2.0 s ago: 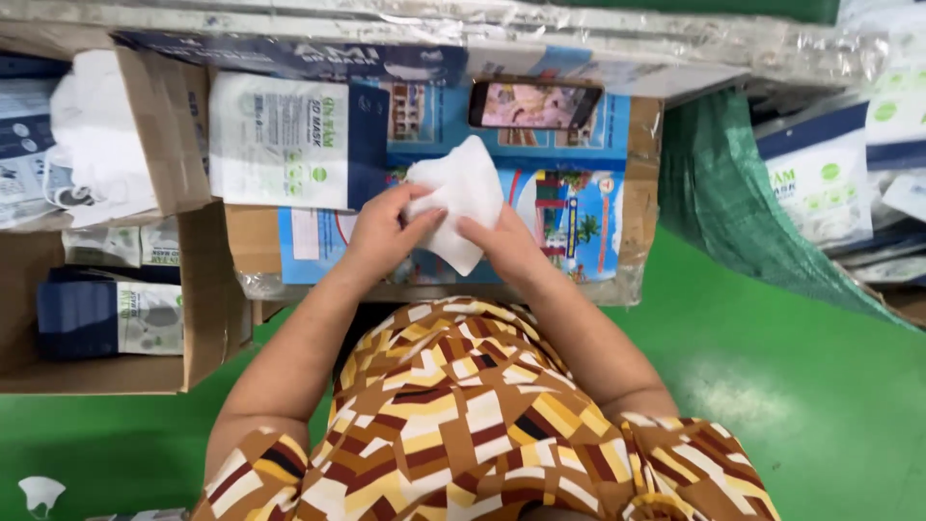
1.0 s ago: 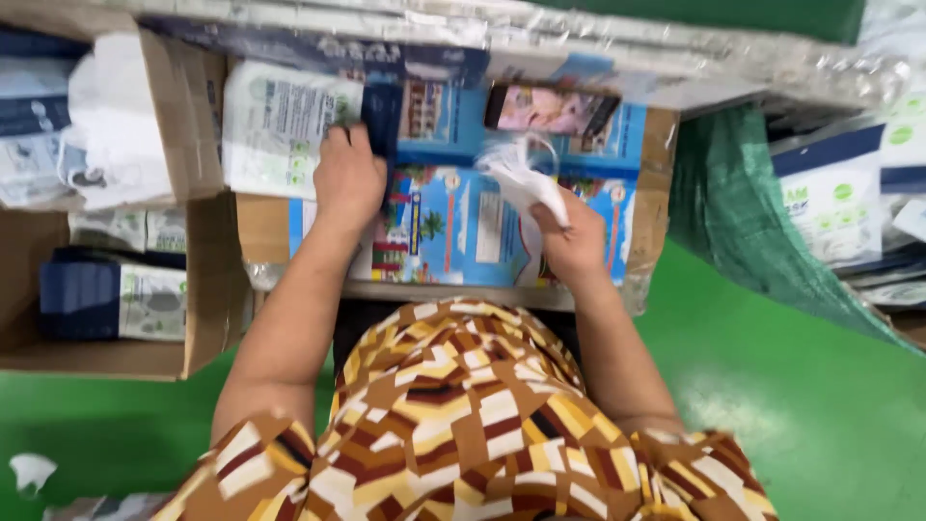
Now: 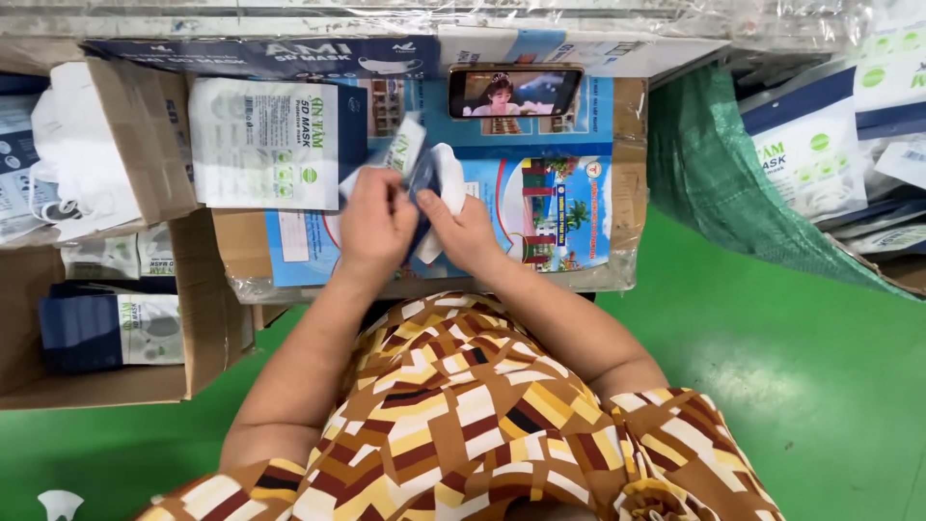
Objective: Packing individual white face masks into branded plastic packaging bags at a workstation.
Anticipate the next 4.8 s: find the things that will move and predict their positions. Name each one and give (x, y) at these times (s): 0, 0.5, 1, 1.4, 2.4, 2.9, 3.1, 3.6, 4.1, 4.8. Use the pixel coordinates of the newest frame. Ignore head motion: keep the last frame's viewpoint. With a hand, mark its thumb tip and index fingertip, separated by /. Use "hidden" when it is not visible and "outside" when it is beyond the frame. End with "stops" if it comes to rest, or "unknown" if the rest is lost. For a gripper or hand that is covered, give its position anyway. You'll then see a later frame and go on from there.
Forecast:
stack of white face masks: (443, 195) (434, 222) (462, 206) (447, 232) hidden hidden hidden hidden hidden hidden
white and navy mask bag: (398, 171) (394, 167) (404, 179) (414, 256) hidden hidden (819, 145) stops
stack of white face masks: hidden hidden hidden hidden hidden hidden hidden (473, 194) (453, 212) (516, 190)
white and navy mask bag: (278, 145) (278, 145) (278, 145) (278, 145) (278, 145) (278, 145) (278, 145) (278, 145) (278, 145) (258, 154)
left hand: (402, 189)/(394, 181) (429, 199)/(414, 201) (434, 211)/(425, 202) (430, 206)/(420, 207) unknown
right hand: (426, 200)/(424, 210) (440, 234)/(445, 204) (445, 243)/(438, 231) (452, 259)/(442, 250) (704, 203)/(694, 169) (608, 216)/(594, 209) (576, 217)/(563, 211) (496, 224)/(507, 176) (434, 240)/(452, 180) (514, 212)/(515, 191)

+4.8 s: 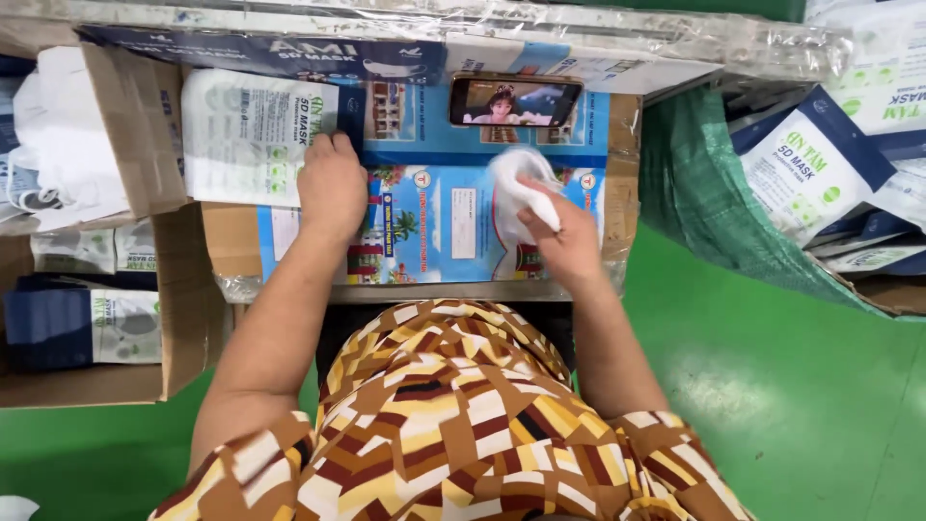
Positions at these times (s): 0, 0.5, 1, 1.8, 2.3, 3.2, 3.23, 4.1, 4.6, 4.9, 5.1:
stack of white face masks: (524, 191) (455, 192) (431, 211) (446, 225) (501, 196) hidden hidden hidden hidden hidden hidden
white and navy mask bag: (271, 140) (354, 137) (388, 152) (410, 162) (455, 161) (460, 227) (464, 232) hidden hidden hidden hidden
stack of white face masks: hidden hidden hidden hidden hidden hidden hidden hidden (455, 182) (450, 203) (448, 216)
left hand: (352, 157)/(342, 137) (381, 166)/(375, 164) (397, 192)/(392, 180) (426, 177)/(409, 178) (461, 205)/(453, 201) (432, 178)/(423, 175) (437, 186)/(429, 176) unknown
right hand: (520, 213)/(522, 192) (465, 198)/(461, 193) (427, 195)/(424, 199) (438, 248)/(437, 230) (484, 198)/(493, 186) (463, 242)/(461, 217) (466, 237)/(466, 208) (639, 196)/(633, 175) (478, 203)/(486, 159) (428, 239)/(456, 161) (452, 224)/(444, 201)

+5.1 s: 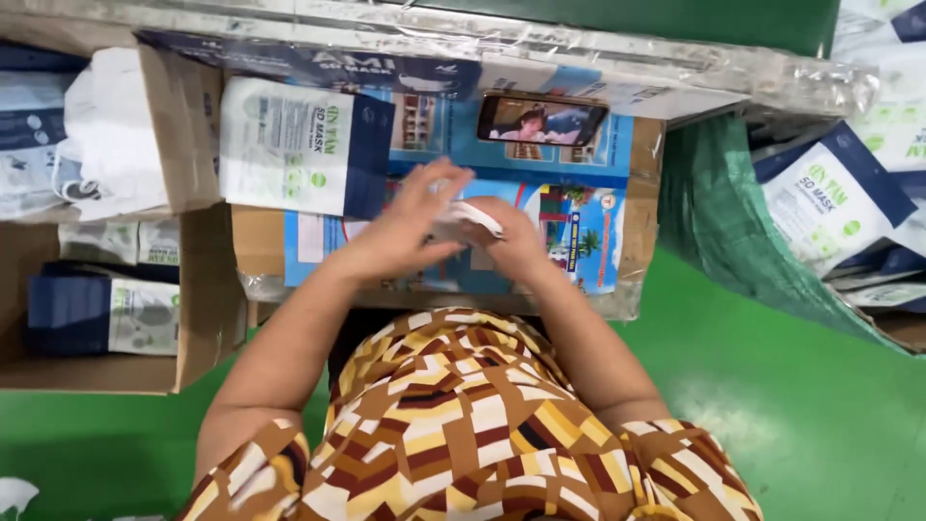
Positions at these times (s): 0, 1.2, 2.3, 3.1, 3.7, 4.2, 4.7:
stack of white face masks: (467, 219) (469, 191) hidden hidden hidden hidden hidden
white and navy mask bag: (305, 148) (382, 175) (463, 246) hidden hidden hidden hidden
stack of white face masks: hidden hidden hidden hidden (456, 191) (464, 213) (522, 214)
white and navy mask bag: hidden (316, 131) (316, 131) (316, 131) (316, 131) (316, 131) (286, 132)
left hand: (443, 220)/(453, 154) (443, 208)/(429, 209) (453, 225)/(452, 214) outside (413, 243)/(383, 150) (451, 236)/(470, 179) (373, 160)/(361, 128)
right hand: (471, 227)/(463, 204) (461, 213)/(459, 200) (466, 227)/(464, 220) (686, 209)/(684, 185) (483, 220)/(487, 193) (452, 227)/(462, 183) (546, 215)/(542, 205)

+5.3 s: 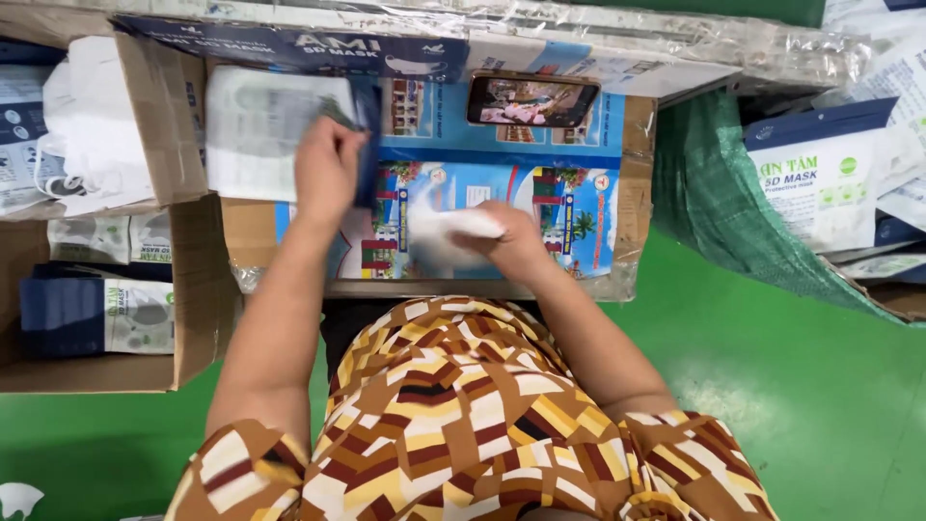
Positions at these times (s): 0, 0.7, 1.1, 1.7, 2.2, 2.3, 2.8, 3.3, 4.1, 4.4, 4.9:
stack of white face masks: (456, 232) (455, 211) hidden hidden hidden hidden hidden hidden hidden hidden hidden
white and navy mask bag: (289, 139) (429, 250) (437, 225) (511, 181) hidden hidden hidden hidden hidden hidden hidden
stack of white face masks: hidden hidden hidden hidden hidden (424, 61) (455, 207) (683, 328) (449, 212) (450, 210) (486, 185)
white and navy mask bag: hidden (305, 147) (305, 147) (305, 147) (305, 147) (305, 147) (305, 147) (281, 148) stops
left hand: (362, 136)/(352, 141) (436, 190)/(431, 183) (415, 180)/(407, 183) (430, 145)/(419, 122) unknown
right hand: (459, 244)/(458, 221) (447, 244)/(443, 226) (456, 249)/(450, 222) (575, 211)/(566, 193) (584, 204)/(589, 183) (540, 202)/(569, 143) (446, 234)/(468, 169) (522, 218)/(507, 201) (472, 235)/(456, 209) (469, 235)/(457, 210) (497, 191)/(486, 185)

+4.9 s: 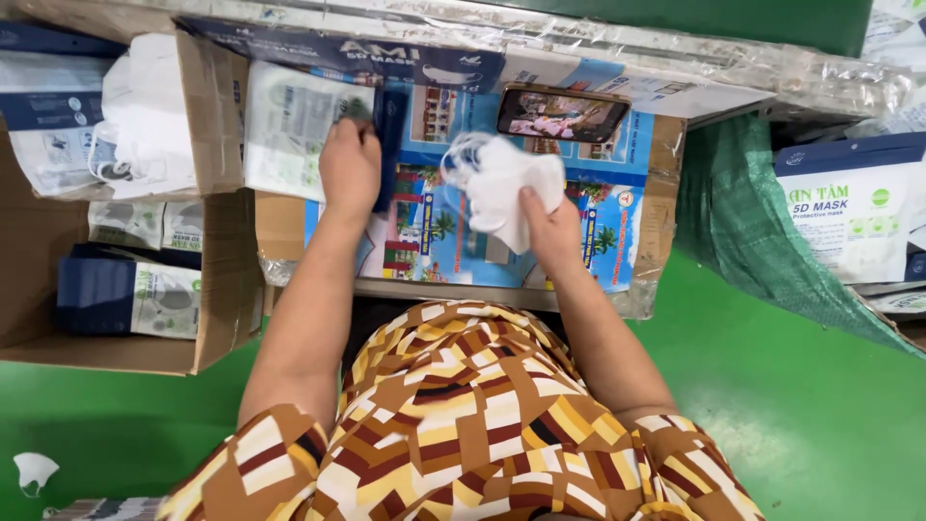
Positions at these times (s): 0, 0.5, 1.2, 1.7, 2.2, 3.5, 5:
stack of white face masks: (509, 188) (479, 195) (465, 222) (490, 213) hidden hidden hidden
white and navy mask bag: (321, 135) (436, 163) (441, 155) (461, 178) (461, 229) hidden hidden
stack of white face masks: hidden hidden hidden hidden hidden outside (516, 190)
left hand: (374, 139)/(369, 137) (452, 193)/(449, 181) (461, 189)/(448, 189) (471, 205)/(467, 199) (467, 201)/(467, 201) outside (390, 171)/(381, 153)
right hand: (520, 195)/(510, 188) (471, 190)/(461, 201) (475, 232)/(486, 208) (473, 241)/(466, 220) (468, 260)/(470, 250) (622, 209)/(618, 193) (519, 219)/(526, 192)

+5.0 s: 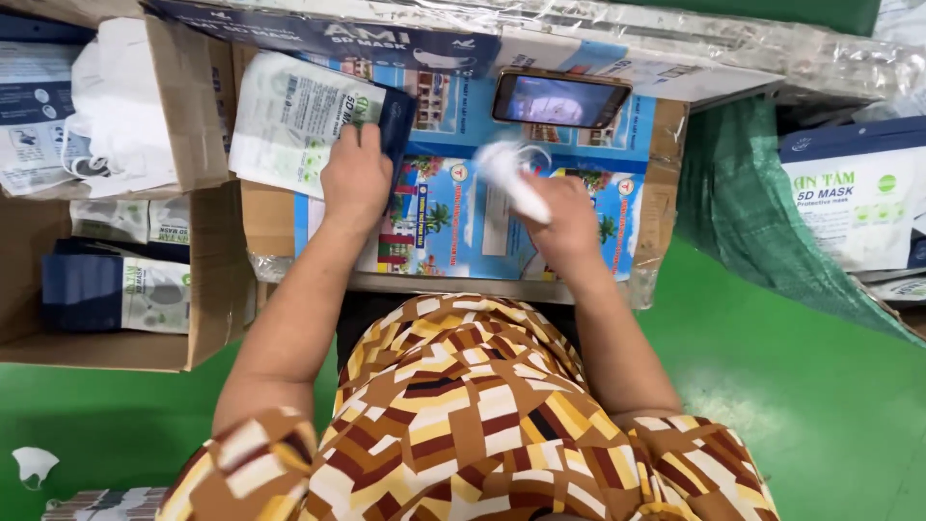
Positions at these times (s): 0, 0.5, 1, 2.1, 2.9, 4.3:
stack of white face masks: (512, 178) (481, 189) (465, 208) hidden hidden hidden
white and navy mask bag: (318, 127) (387, 173) (440, 244) hidden hidden hidden
small bunch of white face masks: hidden hidden hidden (173, 57) (105, 53) (413, 218)
left hand: (381, 160)/(372, 140) (438, 209)/(428, 208) (435, 183)/(430, 187) (142, 50)/outside (140, 88)/(113, 58) (201, 102)/(155, 85)
right hand: (515, 209)/(522, 181) (463, 186)/(473, 172) (472, 241)/(466, 235) (843, 144)/(808, 150) (402, 180)/(389, 130) (433, 222)/(431, 210)

